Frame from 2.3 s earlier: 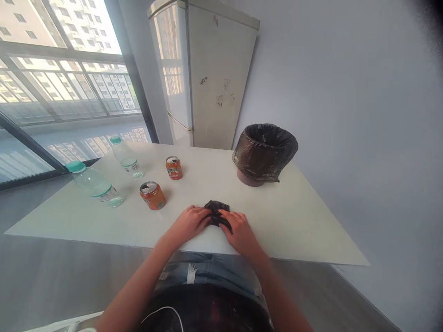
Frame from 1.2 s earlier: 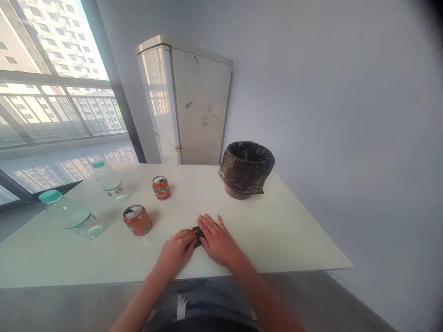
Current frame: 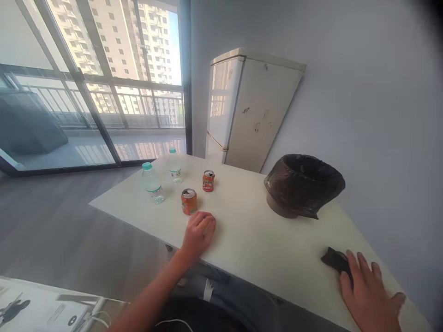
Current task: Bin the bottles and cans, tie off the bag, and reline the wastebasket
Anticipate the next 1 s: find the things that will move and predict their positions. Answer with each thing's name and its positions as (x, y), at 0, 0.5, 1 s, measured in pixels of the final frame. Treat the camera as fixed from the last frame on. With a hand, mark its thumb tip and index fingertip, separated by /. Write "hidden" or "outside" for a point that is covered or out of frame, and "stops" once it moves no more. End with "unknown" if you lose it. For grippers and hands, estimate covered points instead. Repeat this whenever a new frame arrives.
spare black trash bag: (337, 261) (336, 257) (389, 295)
left hand: (211, 220)/(214, 222) (196, 208)/(174, 193) (197, 207)/(183, 195)
right hand: (345, 271)/(349, 249) (339, 263)/(342, 249) (298, 178)/(307, 175)

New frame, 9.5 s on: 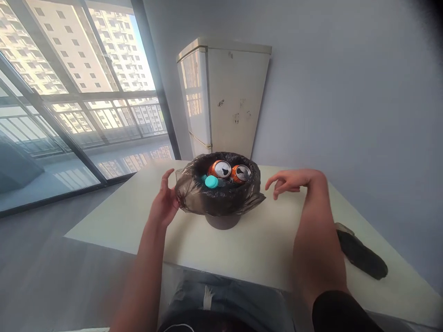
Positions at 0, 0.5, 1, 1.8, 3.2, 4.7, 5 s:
black bin liner bag: (220, 192) (218, 192) (223, 172) (226, 171) (227, 161) (225, 162) (229, 166)
left hand: (169, 178)/(174, 170) (182, 182)/(185, 169) (166, 149)/(165, 136) (198, 170)/(207, 155) (230, 149)/(231, 150) (229, 151)/(226, 147) (226, 155)/(227, 155)
right hand: (273, 190)/(267, 187) (257, 183)/(258, 181) (296, 133)/(297, 128) unknown

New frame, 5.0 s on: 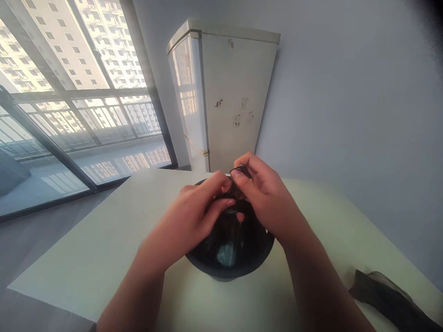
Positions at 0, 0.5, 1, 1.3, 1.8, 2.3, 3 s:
black bin liner bag: (230, 224) (226, 224) (226, 226) (227, 226) (225, 228) (219, 227) (228, 221)
left hand: (226, 198)/(227, 200) (221, 191)/(217, 185) (228, 200)/(228, 189) (223, 207)/(234, 210) (226, 204)/(233, 200) (223, 186)/(224, 189) (222, 206)/(227, 209)
right hand: (234, 173)/(236, 173) (224, 200)/(221, 165) (228, 176)/(227, 178) (224, 185)/(225, 180) (232, 207)/(238, 198) (229, 205)/(224, 215) (241, 189)/(239, 199)

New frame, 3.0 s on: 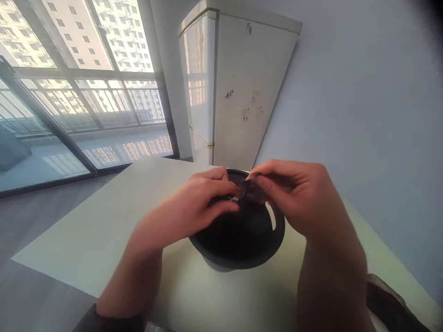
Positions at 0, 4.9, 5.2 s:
spare black trash bag: (386, 304) outside (196, 320)
black bin liner bag: (239, 212) (400, 288) (400, 288)
left hand: (233, 197)/(237, 200) outside/(237, 329) (176, 331)/(185, 316)
right hand: (255, 181)/(252, 191) (244, 331)/(237, 303) (242, 295)/(235, 287)

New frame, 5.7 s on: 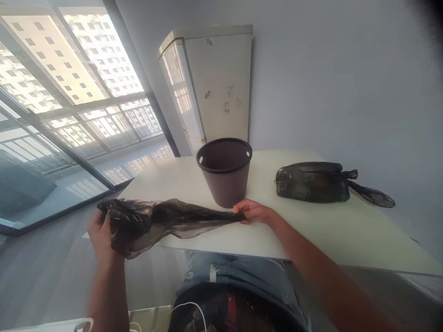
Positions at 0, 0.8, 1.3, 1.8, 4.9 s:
spare black trash bag: (159, 223) (199, 228) (202, 229) (212, 226) hidden
left hand: (119, 211)/(119, 212) (193, 219)/(197, 221) (190, 213)/(193, 217) (171, 232)/(176, 211) unknown
right hand: (243, 218)/(241, 221) (257, 206)/(255, 211) (236, 228)/(229, 219) (242, 210)/(242, 203) unknown

